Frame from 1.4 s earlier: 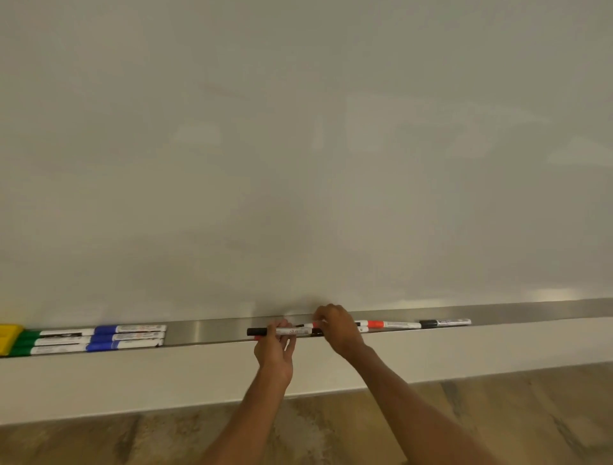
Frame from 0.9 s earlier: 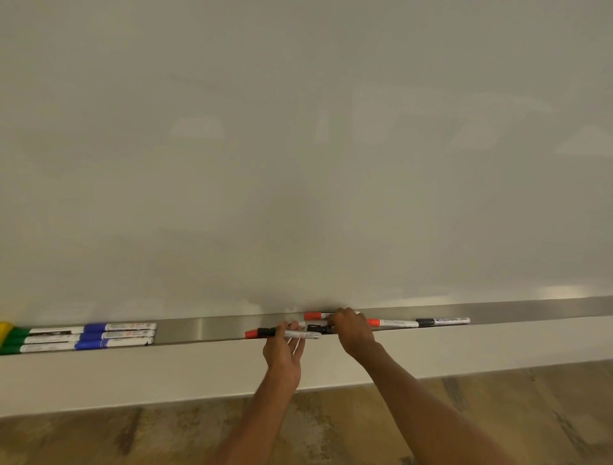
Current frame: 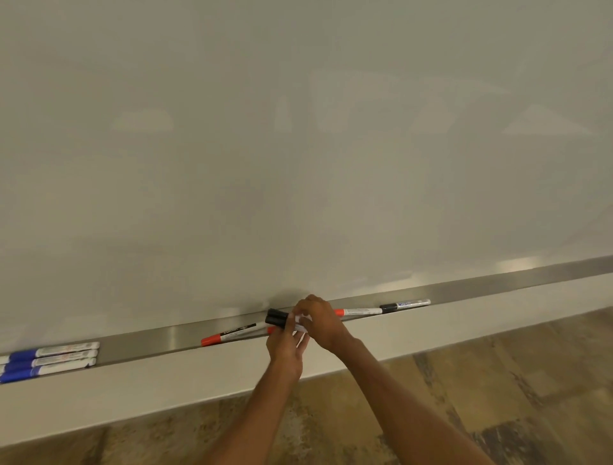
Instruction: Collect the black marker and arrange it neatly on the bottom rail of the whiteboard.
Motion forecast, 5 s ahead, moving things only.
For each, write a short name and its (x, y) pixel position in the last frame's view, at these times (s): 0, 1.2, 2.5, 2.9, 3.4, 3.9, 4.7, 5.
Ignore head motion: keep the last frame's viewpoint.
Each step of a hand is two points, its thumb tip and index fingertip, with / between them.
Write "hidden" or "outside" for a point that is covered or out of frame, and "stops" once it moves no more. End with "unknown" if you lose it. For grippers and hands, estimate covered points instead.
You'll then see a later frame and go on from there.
black-capped marker: (291, 326) (299, 323) (291, 325) (277, 327) (206, 341) (155, 354) (117, 358) (114, 361)
black-capped marker: (293, 318) (302, 313) (295, 319) (282, 320) (205, 330) (159, 342) (123, 347) (120, 351)
black-capped marker: (405, 306) (405, 306) (409, 304) (330, 305) (218, 319) (163, 334) (127, 337) (124, 342)
left hand: (297, 317)/(297, 316) (304, 318)/(303, 314) (292, 318)/(289, 316) (280, 319)/(278, 316) (215, 329)/(213, 324) (170, 338)/(166, 337) (129, 340)/(129, 343) (127, 345)/(127, 346)
right hand: (300, 315)/(295, 312) (306, 314)/(304, 312) (407, 307)/(397, 305) (322, 311)/(320, 299) (221, 318)/(216, 316) (167, 332)/(161, 330) (160, 331)/(158, 326) (157, 338)/(157, 334)

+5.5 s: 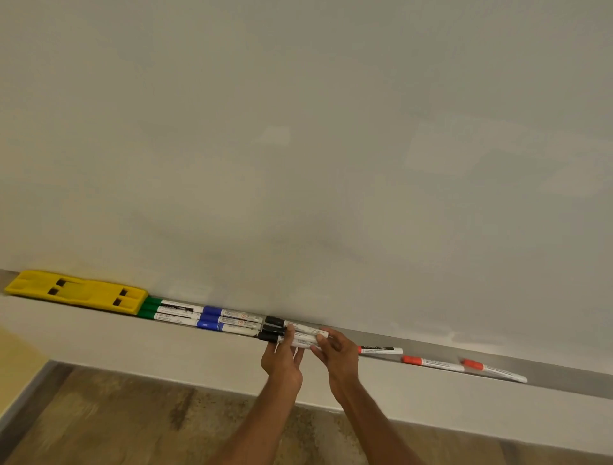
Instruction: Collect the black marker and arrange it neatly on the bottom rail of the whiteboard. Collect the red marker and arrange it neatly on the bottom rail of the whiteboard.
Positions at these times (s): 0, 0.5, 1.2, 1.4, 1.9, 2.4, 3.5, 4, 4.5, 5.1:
black-capped marker: (291, 342) (294, 340) (293, 339) (292, 338) (289, 338) (278, 337) stops
red-capped marker: (374, 351) (374, 351) (374, 351) (374, 351) (374, 351) (372, 352) (401, 358) (406, 361) (422, 361) (415, 359)
red-capped marker: (433, 364) (433, 364) (433, 364) (433, 364) (433, 364) (433, 364) (424, 361) (418, 348) (401, 350) (395, 349)
red-capped marker: (494, 371) (494, 371) (494, 371) (494, 371) (494, 371) (494, 371) (494, 371) (494, 371) (494, 371) (454, 355)
left hand: (294, 330)/(287, 332) (261, 328)/(259, 332) (247, 336)/(254, 341) (248, 337)/(256, 341) (252, 338)/(262, 342) (303, 339)/(312, 342) (395, 350)/(402, 349) (400, 354)/(400, 352) (420, 352)/(413, 349) (415, 351)/(406, 348)
right hand: (318, 336)/(318, 330) (318, 333)/(320, 326) (319, 335)/(317, 328) (321, 337)/(319, 327) (328, 339)/(322, 331) (377, 349)/(365, 340) (449, 362)/(431, 351) (447, 357)/(435, 352) (460, 356)/(449, 346) (446, 354)/(440, 348)

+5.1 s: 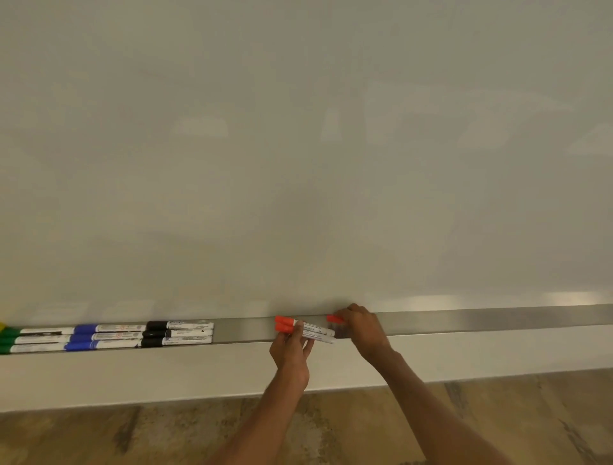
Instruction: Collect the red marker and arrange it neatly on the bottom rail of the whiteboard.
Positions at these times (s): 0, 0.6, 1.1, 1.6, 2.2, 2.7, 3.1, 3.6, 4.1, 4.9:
red-capped marker: (305, 334) (259, 339) (230, 341) (222, 340) (242, 338) (248, 338) (246, 339) (239, 339) (239, 339) (232, 346)
red-capped marker: (306, 326) (259, 330) (231, 333) (225, 333) (243, 330) (247, 330) (246, 331) (241, 331) (240, 331) (232, 339)
red-capped marker: (351, 321) (262, 324) (237, 323) (229, 324) (248, 321) (246, 322) (245, 324) (242, 324) (242, 325) (232, 331)
left hand: (304, 327)/(300, 324) (263, 331)/(260, 325) (237, 326)/(232, 327) (223, 328)/(218, 328) (178, 332)/(177, 328) (172, 332)/(181, 331) (174, 331)/(183, 331) (181, 332)/(187, 332) (183, 337)/(190, 337) (144, 346)/(141, 340)
right hand: (336, 323)/(332, 317) (250, 325)/(252, 326) (239, 325)/(226, 315) (251, 322)/(250, 322) (267, 323)/(268, 319) (272, 329)/(272, 325) (284, 335)/(281, 325) (281, 336)/(276, 326) (280, 337)/(276, 326) (196, 350)/(222, 328)

